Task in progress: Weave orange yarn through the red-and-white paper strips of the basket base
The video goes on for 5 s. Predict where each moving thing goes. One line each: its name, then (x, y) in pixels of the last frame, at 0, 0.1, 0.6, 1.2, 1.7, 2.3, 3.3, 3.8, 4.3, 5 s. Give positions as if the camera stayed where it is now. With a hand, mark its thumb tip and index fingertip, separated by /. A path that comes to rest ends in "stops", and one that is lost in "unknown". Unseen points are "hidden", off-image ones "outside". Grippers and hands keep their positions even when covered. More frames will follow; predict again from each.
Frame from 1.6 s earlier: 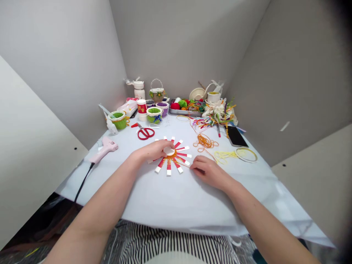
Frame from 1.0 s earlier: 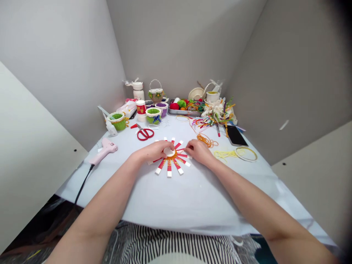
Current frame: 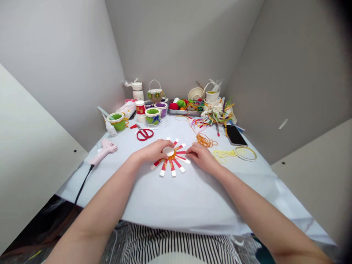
right hand: (189, 154)/(187, 156) (190, 157)/(187, 158) (195, 167)/(192, 171) (186, 151)/(187, 151) (183, 151)/(185, 152) (187, 153)/(185, 154) (186, 149)/(187, 152) (185, 149)/(186, 152) (191, 156)/(187, 158) (192, 156)/(191, 160)

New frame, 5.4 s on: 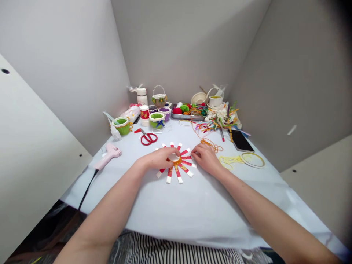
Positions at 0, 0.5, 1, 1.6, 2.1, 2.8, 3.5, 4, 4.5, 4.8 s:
right hand: (193, 153)/(192, 156) (195, 154)/(194, 157) (200, 177)/(197, 181) (192, 152)/(190, 154) (191, 152)/(189, 154) (201, 175)/(199, 180) (202, 179)/(200, 184) (196, 159)/(195, 163) (192, 153)/(190, 155) (196, 153)/(194, 155)

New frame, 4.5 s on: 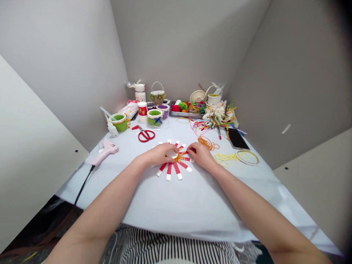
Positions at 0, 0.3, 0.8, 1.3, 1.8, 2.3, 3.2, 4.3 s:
red-and-white paper strip basket base: (173, 158) (173, 155) (173, 157) (173, 157) (173, 158) (174, 158) (175, 159) (168, 150)
pink-and-white tissue pack: (130, 110) (130, 110) (130, 110) (130, 110) (130, 110) (130, 110) (130, 110) (131, 102)
left hand: (173, 160)/(179, 154) (173, 158)/(178, 151) (169, 157)/(177, 153) (169, 157)/(177, 154) (169, 159)/(177, 156) (170, 158)/(177, 155) (171, 158)/(180, 156) (136, 98)/(134, 96)
right hand: (189, 150)/(188, 152) (193, 150)/(191, 152) (197, 167)/(194, 170) (198, 165)/(196, 167) (201, 171)/(199, 175) (200, 172)/(201, 179) (193, 149)/(191, 153) (189, 148)/(186, 151)

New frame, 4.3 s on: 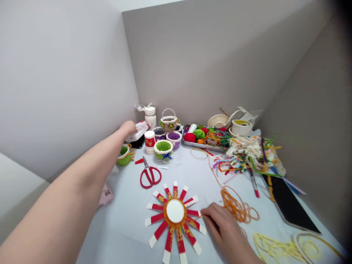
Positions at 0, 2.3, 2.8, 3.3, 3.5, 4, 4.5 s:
pink-and-white tissue pack: (138, 131) (190, 127) (190, 127) (190, 127) (190, 127) (190, 127) (189, 122)

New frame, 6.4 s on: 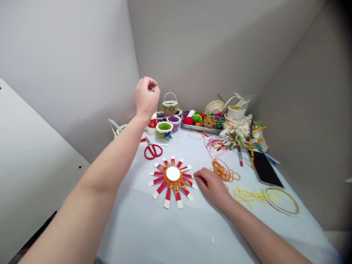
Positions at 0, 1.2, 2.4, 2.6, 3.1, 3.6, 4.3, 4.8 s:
red-and-white paper strip basket base: (173, 175) (174, 183) (179, 186) (179, 187) (178, 186) (179, 185) (178, 188) (178, 189)
orange yarn: (223, 170) (225, 178) (222, 181) (222, 182) (222, 176) (222, 175) (222, 183) (223, 179)
left hand: (155, 88)/(157, 87) (179, 181)/(175, 174) (178, 188)/(185, 178) (179, 189)/(185, 177) (178, 190)/(185, 178) (183, 189)/(185, 174) (176, 192)/(187, 178) (175, 194)/(186, 181)
right hand: (197, 177)/(195, 179) (199, 180)/(196, 181) (202, 214)/(198, 214) (201, 226)/(198, 231) (196, 185)/(201, 190) (194, 183)/(200, 189) (203, 211)/(197, 211) (206, 203)/(203, 206)

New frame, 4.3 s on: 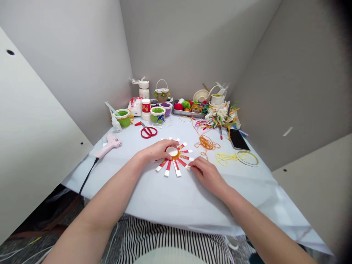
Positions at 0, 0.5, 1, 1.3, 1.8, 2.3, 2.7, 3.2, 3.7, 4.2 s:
right hand: (193, 166)/(189, 168) (195, 162)/(193, 165) (187, 152)/(188, 154) (187, 152)/(188, 154) (192, 158)/(189, 160) (197, 164)/(193, 166) (187, 150)/(187, 152) (187, 150)/(187, 152) (193, 164)/(188, 166) (195, 160)/(190, 162)

